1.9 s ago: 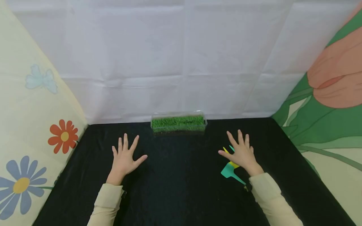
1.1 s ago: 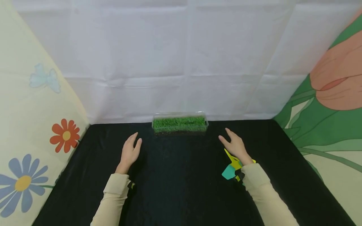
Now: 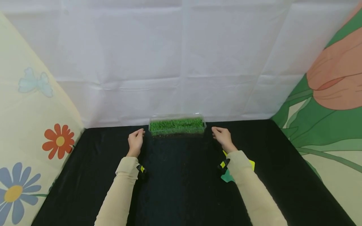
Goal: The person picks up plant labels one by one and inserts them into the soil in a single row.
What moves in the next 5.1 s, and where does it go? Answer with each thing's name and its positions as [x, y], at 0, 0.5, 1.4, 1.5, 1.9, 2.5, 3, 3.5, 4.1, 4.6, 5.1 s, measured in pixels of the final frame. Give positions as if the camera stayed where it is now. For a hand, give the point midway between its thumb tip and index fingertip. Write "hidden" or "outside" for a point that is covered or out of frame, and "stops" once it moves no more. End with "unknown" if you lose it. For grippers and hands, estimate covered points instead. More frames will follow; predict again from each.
clear plastic planter with grass: [177, 126] [177, 126] [177, 126] [177, 126] [177, 127] [177, 127] [177, 128] [177, 129] [177, 131] [177, 133] [178, 134]
left hand: [150, 130] [155, 128] [157, 129] [157, 129] [157, 129] [157, 130] [157, 131] [156, 132] [156, 134] stops
right hand: [220, 127] [216, 126] [211, 124] [211, 124] [213, 124] [214, 125] [214, 126] [213, 126] [214, 129] [214, 131] [214, 133]

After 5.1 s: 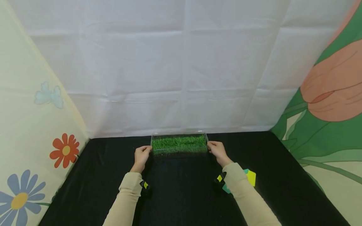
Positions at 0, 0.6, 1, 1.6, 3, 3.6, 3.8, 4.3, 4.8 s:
clear plastic planter with grass: [179, 144] [179, 146] [179, 147] [180, 148] [180, 151] [180, 153] stops
left hand: [158, 147] [158, 148] [159, 149] [158, 151] [158, 154] [158, 157] stops
right hand: [215, 144] [216, 145] [217, 145] [217, 147] [218, 149] [218, 151] stops

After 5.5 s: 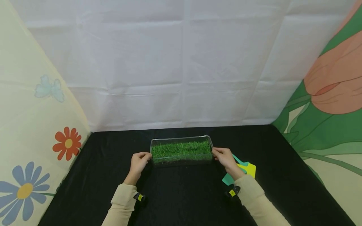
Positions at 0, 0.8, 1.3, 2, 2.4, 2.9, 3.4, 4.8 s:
clear plastic planter with grass: [182, 151] [182, 154] [182, 156] [182, 157] [182, 159] stops
left hand: [158, 155] [158, 158] [158, 159] [158, 162] [158, 163] [158, 163] [158, 165] [155, 166]
right hand: [221, 150] [222, 153] [222, 155] [223, 157] [224, 158] [223, 158] [224, 159] [231, 160]

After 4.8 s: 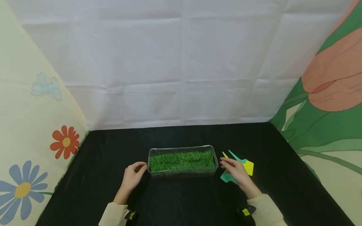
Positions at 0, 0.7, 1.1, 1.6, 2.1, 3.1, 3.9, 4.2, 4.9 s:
left hand: [154, 165] [150, 165] [148, 164] stops
right hand: [230, 160] [246, 161] [253, 162] [258, 163] [258, 162] [256, 164] [256, 164] [259, 163] [264, 161]

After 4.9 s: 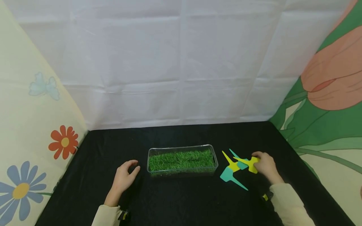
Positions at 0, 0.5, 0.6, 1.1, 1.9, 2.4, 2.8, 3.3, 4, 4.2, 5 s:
yellow T-shaped plant label: [251, 164] [249, 162] [248, 161] [246, 158] [242, 155] [233, 151] [222, 149] [206, 148] [199, 147] [198, 148] [194, 148]
left hand: [146, 165] [146, 165] [146, 165] [144, 163] [144, 160] [149, 159] [153, 155] [165, 147] [182, 145] [187, 144] [199, 145]
right hand: [263, 160] [260, 157] [259, 156] [257, 155] [252, 152] [242, 148] [231, 147] [215, 145] [207, 145] [206, 145] [200, 145]

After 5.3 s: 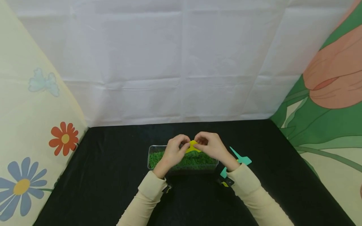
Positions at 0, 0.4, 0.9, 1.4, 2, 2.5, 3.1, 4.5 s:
yellow T-shaped plant label: [193, 146] [193, 145] [192, 145] [192, 146] [192, 146] [188, 145] [173, 143] [162, 150]
left hand: [198, 143] [196, 142] [195, 142] [202, 144] [202, 146] [196, 145] [182, 141] [170, 149]
right hand: [201, 144] [206, 146] [206, 147] [204, 148] [203, 147] [206, 145] [221, 147] [237, 150]

